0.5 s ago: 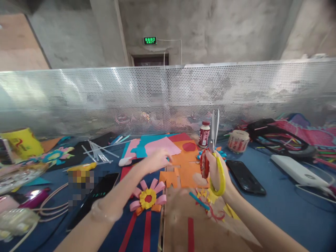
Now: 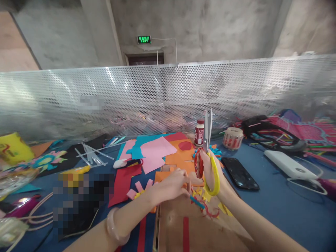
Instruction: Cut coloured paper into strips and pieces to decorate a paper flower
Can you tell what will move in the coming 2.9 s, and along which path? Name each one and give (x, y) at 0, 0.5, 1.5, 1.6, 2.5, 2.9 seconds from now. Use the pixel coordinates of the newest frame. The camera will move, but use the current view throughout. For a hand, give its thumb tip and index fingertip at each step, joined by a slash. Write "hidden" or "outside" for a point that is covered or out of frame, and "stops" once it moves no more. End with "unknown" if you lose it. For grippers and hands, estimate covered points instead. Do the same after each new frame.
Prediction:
yellow and red handled scissors: hidden hidden hidden (190, 161) (180, 176) (178, 176)
narrow blue paper strip: (197, 201) (189, 186) (170, 168) (173, 166) (152, 139) (155, 140)
left hand: (190, 193)/(190, 192) (179, 183)/(180, 184) (163, 145)/(170, 153) (169, 153)/(172, 164) (158, 138)/(162, 138) (161, 140)/(164, 141)

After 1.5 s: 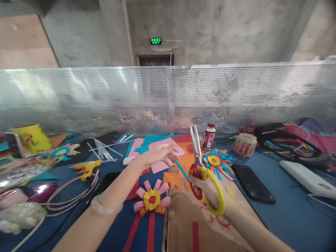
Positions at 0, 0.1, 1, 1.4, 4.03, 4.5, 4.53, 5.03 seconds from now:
yellow and red handled scissors: hidden (203, 165) (191, 179) (190, 179) hidden (191, 181) stops
narrow blue paper strip: (182, 170) (185, 168) (166, 139) (169, 140) (172, 143) (172, 141) (172, 141) (163, 133)
left hand: (176, 146)/(181, 155) (181, 154)/(183, 165) (172, 138)/(175, 138) (175, 141)/(177, 142) (178, 144)/(178, 149) (178, 144)/(178, 149) (178, 144)/(178, 148) (166, 133)/(169, 134)

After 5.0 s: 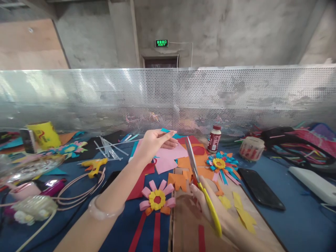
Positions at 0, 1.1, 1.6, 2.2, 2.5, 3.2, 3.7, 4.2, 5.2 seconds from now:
yellow and red handled scissors: (198, 182) (198, 180) (198, 181) (197, 182) (197, 183) (197, 183) (197, 183) (195, 182) (196, 160)
narrow blue paper strip: (171, 134) (174, 142) (176, 146) (177, 148) (177, 148) (176, 148) (177, 148) (177, 148) (177, 167)
left hand: (175, 133)/(177, 134) (182, 142)/(177, 142) (183, 145)/(180, 146) (184, 148)/(181, 149) (185, 149)/(182, 150) (185, 150)/(182, 151) (185, 150)/(183, 151) (184, 149)/(182, 150) (182, 172)/(184, 151)
right hand: (190, 184)/(193, 190) (191, 186)/(187, 186) unknown

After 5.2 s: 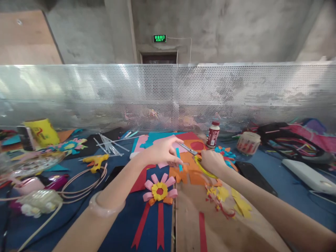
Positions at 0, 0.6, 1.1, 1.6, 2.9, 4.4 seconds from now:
yellow and red handled scissors: (195, 154) (192, 163) (194, 160) stops
narrow blue paper strip: (179, 159) (184, 194) (195, 203) (204, 232) (205, 236) (205, 237)
left hand: (184, 163)/(185, 144) (190, 202)/(181, 158) (201, 214)/(192, 172) outside outside outside
right hand: (198, 157)/(203, 158) (195, 161)/(200, 166) (198, 189)/(201, 193) (204, 210)/(210, 218) (205, 215)/(205, 222) (207, 216)/(206, 221)

